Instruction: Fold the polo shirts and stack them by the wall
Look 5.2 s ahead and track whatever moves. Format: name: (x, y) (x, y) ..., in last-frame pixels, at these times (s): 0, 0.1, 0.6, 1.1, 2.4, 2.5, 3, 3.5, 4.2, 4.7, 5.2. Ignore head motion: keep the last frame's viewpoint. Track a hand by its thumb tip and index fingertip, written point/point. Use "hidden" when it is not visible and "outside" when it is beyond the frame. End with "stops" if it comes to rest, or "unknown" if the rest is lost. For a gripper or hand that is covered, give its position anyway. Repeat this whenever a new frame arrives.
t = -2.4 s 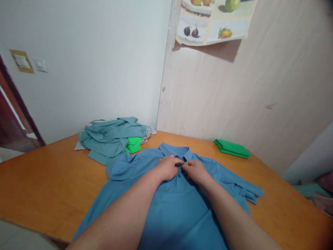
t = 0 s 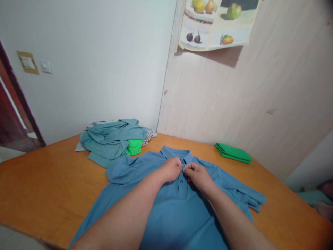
left hand: (178, 169)/(181, 171) (178, 169)/(181, 171) (180, 169)/(179, 168) (179, 170)/(177, 163) (173, 165)/(178, 155) (174, 166)/(179, 156) (175, 166)/(177, 162) (174, 166)/(177, 162) (173, 167)/(176, 162) (176, 163)/(177, 165) (179, 168)/(183, 168)
right hand: (185, 171)/(185, 172) (185, 171)/(185, 172) (183, 173)/(183, 173) (183, 171)/(183, 173) (185, 169)/(181, 155) (185, 169)/(181, 156) (186, 169)/(181, 164) (186, 171)/(180, 164) (188, 167)/(184, 165) stops

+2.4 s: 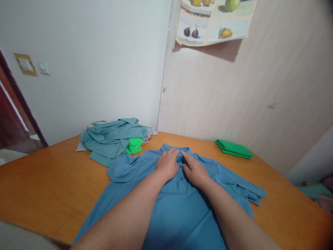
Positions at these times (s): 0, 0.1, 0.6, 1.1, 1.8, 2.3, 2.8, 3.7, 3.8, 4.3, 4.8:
left hand: (174, 162)/(178, 153) (174, 163)/(179, 153) (175, 164)/(177, 160) (174, 163)/(177, 160) (173, 164)/(176, 159) (176, 160)/(177, 162) (179, 165)/(183, 165) (179, 161)/(178, 159) (179, 162)/(179, 161) (183, 167)/(183, 165) (182, 170)/(182, 166)
right hand: (185, 166)/(181, 152) (185, 166)/(181, 153) (186, 166)/(181, 161) (187, 168)/(180, 162) (188, 164)/(184, 162) (188, 163)/(183, 161) (187, 163)/(183, 163) (186, 168)/(183, 169) (185, 168)/(182, 169) (185, 164)/(185, 165) (185, 164)/(185, 166)

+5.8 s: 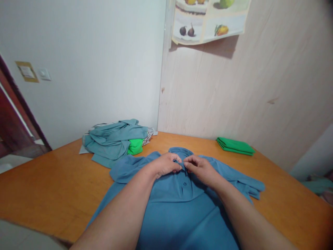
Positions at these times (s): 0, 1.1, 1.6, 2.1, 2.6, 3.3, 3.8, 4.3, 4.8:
left hand: (181, 170)/(182, 166) (184, 164)/(184, 162) (185, 162)/(183, 161) (184, 165)/(184, 163) (187, 163)/(185, 163) (185, 164)/(183, 161) (184, 163)/(181, 157) (184, 165)/(181, 156) (185, 162)/(179, 154)
right hand: (185, 164)/(184, 166) (187, 162)/(188, 165) (188, 162)/(190, 163) (187, 161)/(188, 163) (186, 161)/(188, 162) (187, 165)/(187, 165) (187, 165)/(186, 162) stops

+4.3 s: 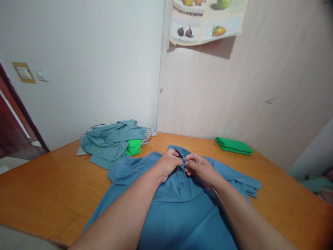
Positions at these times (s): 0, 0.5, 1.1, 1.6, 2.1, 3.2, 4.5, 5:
left hand: (183, 165)/(180, 156) (183, 163)/(178, 154) (184, 165)/(184, 158) (184, 164)/(183, 157) (170, 152)/(173, 149) (168, 156)/(166, 156) (173, 159)/(171, 157) (157, 155)/(155, 152)
right hand: (186, 164)/(186, 160) (186, 162)/(186, 161) (187, 161)/(191, 167) (188, 160)/(192, 164) (195, 160)/(193, 158) (202, 163)/(202, 157) (212, 163)/(215, 161) (214, 163)/(216, 161)

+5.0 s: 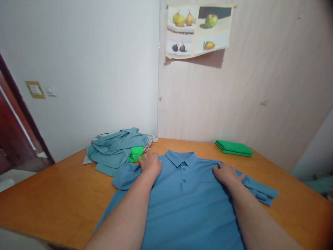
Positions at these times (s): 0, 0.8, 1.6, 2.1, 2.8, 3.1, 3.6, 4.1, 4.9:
blue polo shirt: (186, 206) (185, 205) (184, 205) (183, 204) (186, 184) (186, 180) (186, 178) (188, 182) (191, 203)
left hand: (159, 161)/(157, 158) (160, 159)/(158, 161) (152, 154)/(149, 151) (176, 167)/(170, 162) (183, 155)/(176, 149) (183, 150)/(177, 145) (180, 146)/(175, 145) (174, 154)/(171, 155) (168, 194)/(167, 179)
right hand: (215, 167)/(218, 164) (213, 166)/(216, 164) (213, 165)/(216, 163) (191, 170)/(194, 163) unknown

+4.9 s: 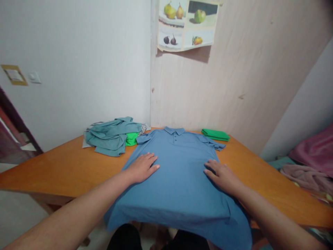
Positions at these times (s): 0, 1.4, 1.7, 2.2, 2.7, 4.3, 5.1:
left hand: (159, 167)/(158, 159) (135, 144)/(133, 146) (142, 143)/(138, 144) (126, 133)/(124, 133) (143, 144)/(143, 142) (166, 138)/(165, 139) (162, 135)/(159, 135)
right hand: (206, 171)/(204, 165) (190, 169)/(192, 162) (188, 168)/(190, 161) stops

